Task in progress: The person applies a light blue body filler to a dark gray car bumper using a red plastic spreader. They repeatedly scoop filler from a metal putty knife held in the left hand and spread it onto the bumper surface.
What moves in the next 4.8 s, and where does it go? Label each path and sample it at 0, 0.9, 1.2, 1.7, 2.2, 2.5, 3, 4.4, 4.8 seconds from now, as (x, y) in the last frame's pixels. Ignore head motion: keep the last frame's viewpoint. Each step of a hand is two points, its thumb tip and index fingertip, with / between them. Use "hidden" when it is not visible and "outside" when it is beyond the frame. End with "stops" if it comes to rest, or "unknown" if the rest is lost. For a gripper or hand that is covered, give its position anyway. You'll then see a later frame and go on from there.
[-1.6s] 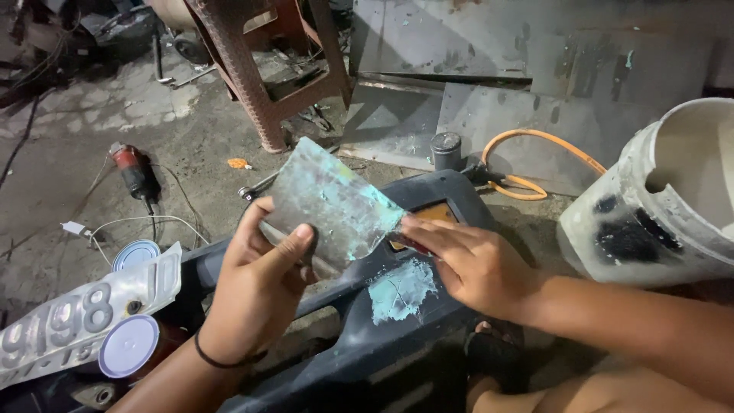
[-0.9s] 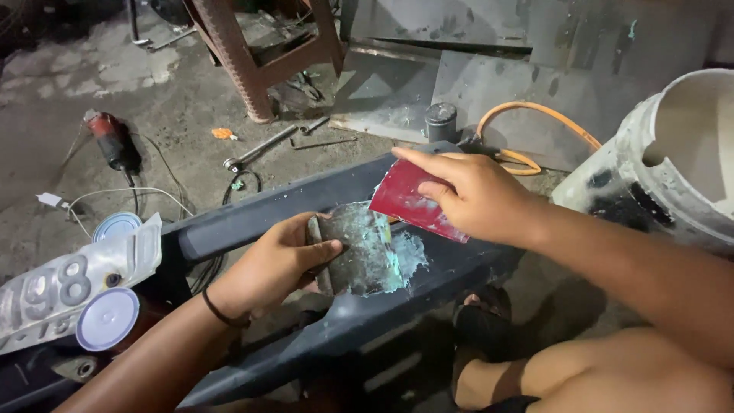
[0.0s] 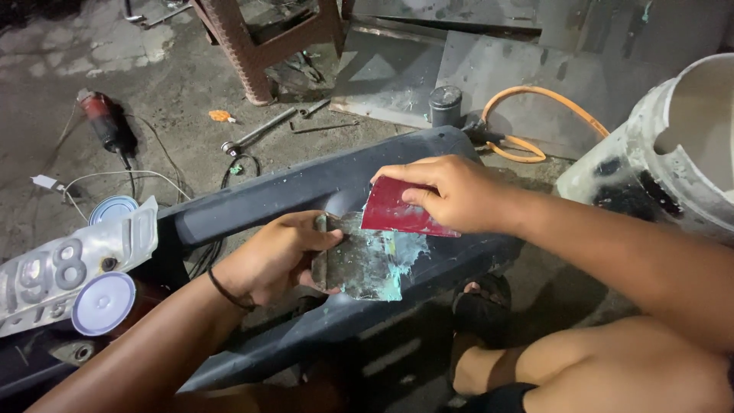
metal putty knife: (358, 259) (359, 274) (361, 265) (356, 247) (349, 236) (345, 232) (267, 180) (266, 175) (275, 176)
red plastic spreader: (407, 209) (409, 233) (410, 229) (411, 225) (411, 228) (412, 231) (392, 251) (403, 264) (415, 264)
left hand: (340, 234)/(349, 235) (349, 249)/(359, 249) (347, 238)/(357, 238) (342, 231)/(349, 237) (336, 223)/(343, 222) (332, 220)/(338, 214) (242, 182)/(243, 174) (238, 180)/(241, 170) (245, 179)/(248, 170)
right hand: (406, 193)/(379, 172) (402, 221)/(371, 211) (405, 212)/(375, 197) (403, 209)/(376, 191) (407, 212)/(381, 191) (405, 216)/(384, 196) (406, 251)/(399, 251) (419, 264)/(402, 260) (418, 285)/(399, 278)

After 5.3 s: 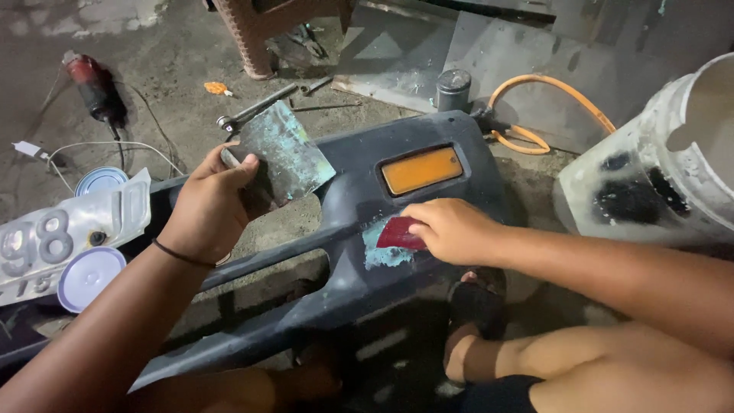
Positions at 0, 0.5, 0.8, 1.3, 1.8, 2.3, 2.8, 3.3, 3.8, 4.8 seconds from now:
metal putty knife: (281, 156) (292, 168) (289, 165) (295, 165) (292, 163) (295, 161) (307, 160) (296, 156) (305, 158) (309, 154)
red plastic spreader: (406, 234) (402, 216) (410, 239) (406, 235) (402, 236) (421, 254) (399, 232) (429, 243) (392, 228) (404, 262)
left hand: (252, 156)/(256, 150) (267, 166)/(274, 159) (260, 165)/(265, 156) (266, 165)/(275, 158) (267, 165)/(273, 160) (268, 162)/(275, 153) (279, 157)/(287, 151) (269, 156)/(277, 151) (279, 160)/(286, 154) (281, 154)/(289, 147)
right hand: (412, 231)/(403, 218) (418, 213)/(402, 211) (412, 255)/(400, 253) (406, 250)/(395, 245) (412, 244)/(399, 238) (426, 274)/(407, 266) (396, 255)/(380, 248) (437, 273)/(414, 264) (412, 224)/(398, 228) (418, 260)/(406, 262)

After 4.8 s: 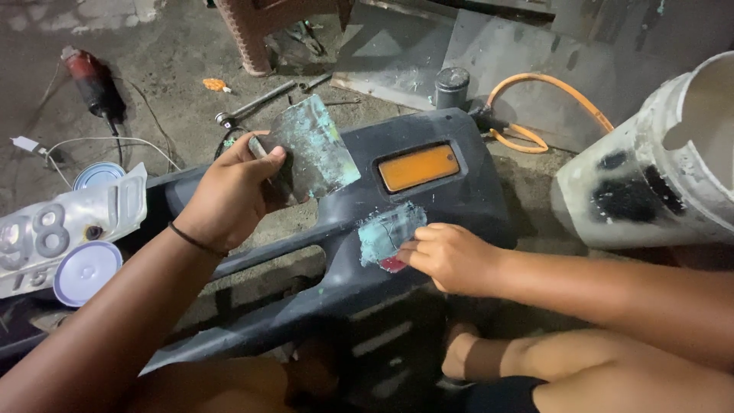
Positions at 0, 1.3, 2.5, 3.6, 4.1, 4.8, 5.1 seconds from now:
red plastic spreader: (401, 259) (388, 227) (400, 229) (398, 233) (414, 237) (397, 221) (398, 230)
right hand: (416, 257)/(404, 259) (405, 219)/(390, 221) (399, 249)/(384, 249) (385, 258)/(382, 253) (427, 237)/(410, 234) (410, 229)/(396, 220) (408, 247)/(391, 236)

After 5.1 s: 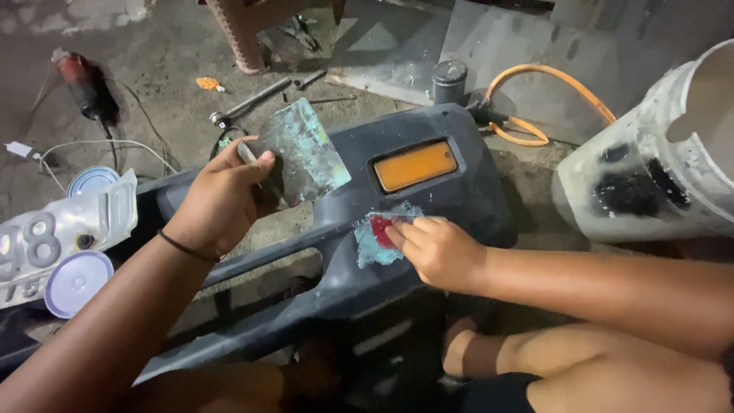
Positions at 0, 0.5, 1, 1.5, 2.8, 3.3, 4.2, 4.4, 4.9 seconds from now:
metal putty knife: (297, 154) (301, 149) (299, 157) (253, 163) (273, 154) (315, 157) (287, 156) (289, 154) (300, 161)
red plastic spreader: (396, 229) (396, 257) (420, 219) (386, 131) (361, 154) (418, 179) (405, 188) (408, 188) (414, 185)
left hand: (269, 152)/(276, 146) (272, 149)/(282, 142) (275, 156)/(281, 145) (227, 179)/(222, 152) (248, 170)/(252, 150) (290, 176)/(285, 156) (260, 183)/(231, 177) (260, 181)/(240, 169) (271, 187)/(259, 167)
right hand: (406, 247)/(389, 236) (405, 276)/(380, 262) (422, 218)/(411, 202) (392, 125)/(374, 86) (360, 168)/(333, 123) (415, 190)/(389, 141) (418, 217)/(391, 161) (421, 213)/(396, 161) (413, 192)/(394, 156)

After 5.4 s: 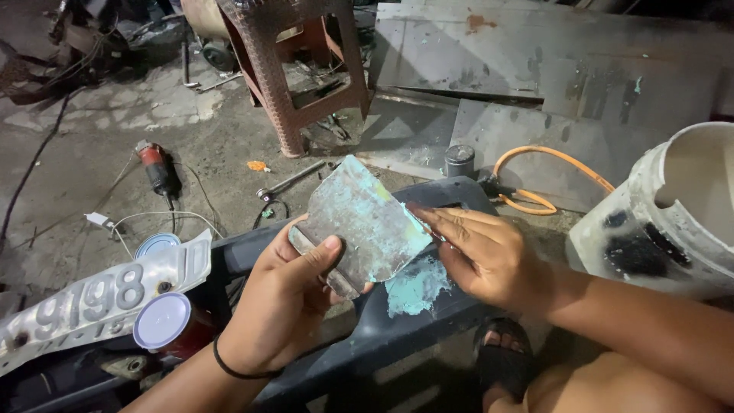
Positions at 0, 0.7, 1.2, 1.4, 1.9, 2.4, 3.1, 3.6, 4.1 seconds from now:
metal putty knife: (360, 225) (366, 244) (379, 278) (373, 273) (356, 252) (356, 223) (352, 212) (373, 258) (356, 240)
red plastic spreader: (430, 229) (462, 190) (434, 234) (429, 248) (430, 260) (438, 201) (437, 199) (428, 239) (441, 218)
left hand: (338, 244)/(342, 227) (350, 250)/(346, 232) (363, 270)/(371, 261) (356, 271)/(362, 263) (342, 252)/(351, 246) (339, 230)/(344, 222) (331, 230)/(327, 207) (363, 256)/(366, 240) (336, 244)/(337, 230)
right hand: (440, 248)/(422, 211) (475, 188)/(466, 168) (436, 223)/(418, 192) (427, 235)/(406, 209) (427, 247)/(402, 222) (447, 214)/(459, 195) (447, 199)/(450, 178) (433, 225)/(407, 197) (452, 216)/(451, 187)

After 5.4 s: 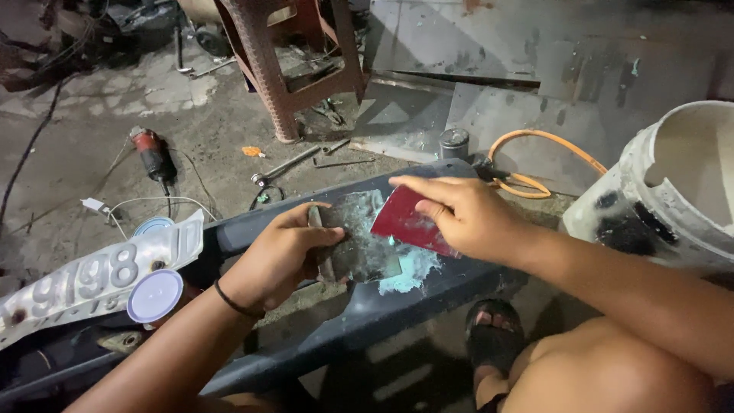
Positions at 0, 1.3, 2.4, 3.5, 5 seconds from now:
metal putty knife: (356, 237) (309, 198) (317, 196) (329, 192) (327, 195)
red plastic spreader: (415, 220) (421, 280) (420, 259) (413, 260) (416, 281)
left hand: (343, 231)/(350, 219) (302, 203)/(294, 183) (310, 202)/(306, 182) (322, 195)/(319, 178) (317, 201)/(314, 184)
right hand: (416, 200)/(393, 179) (422, 306)/(409, 298) (422, 284)/(404, 275) (415, 281)/(398, 274) (426, 287)/(415, 282)

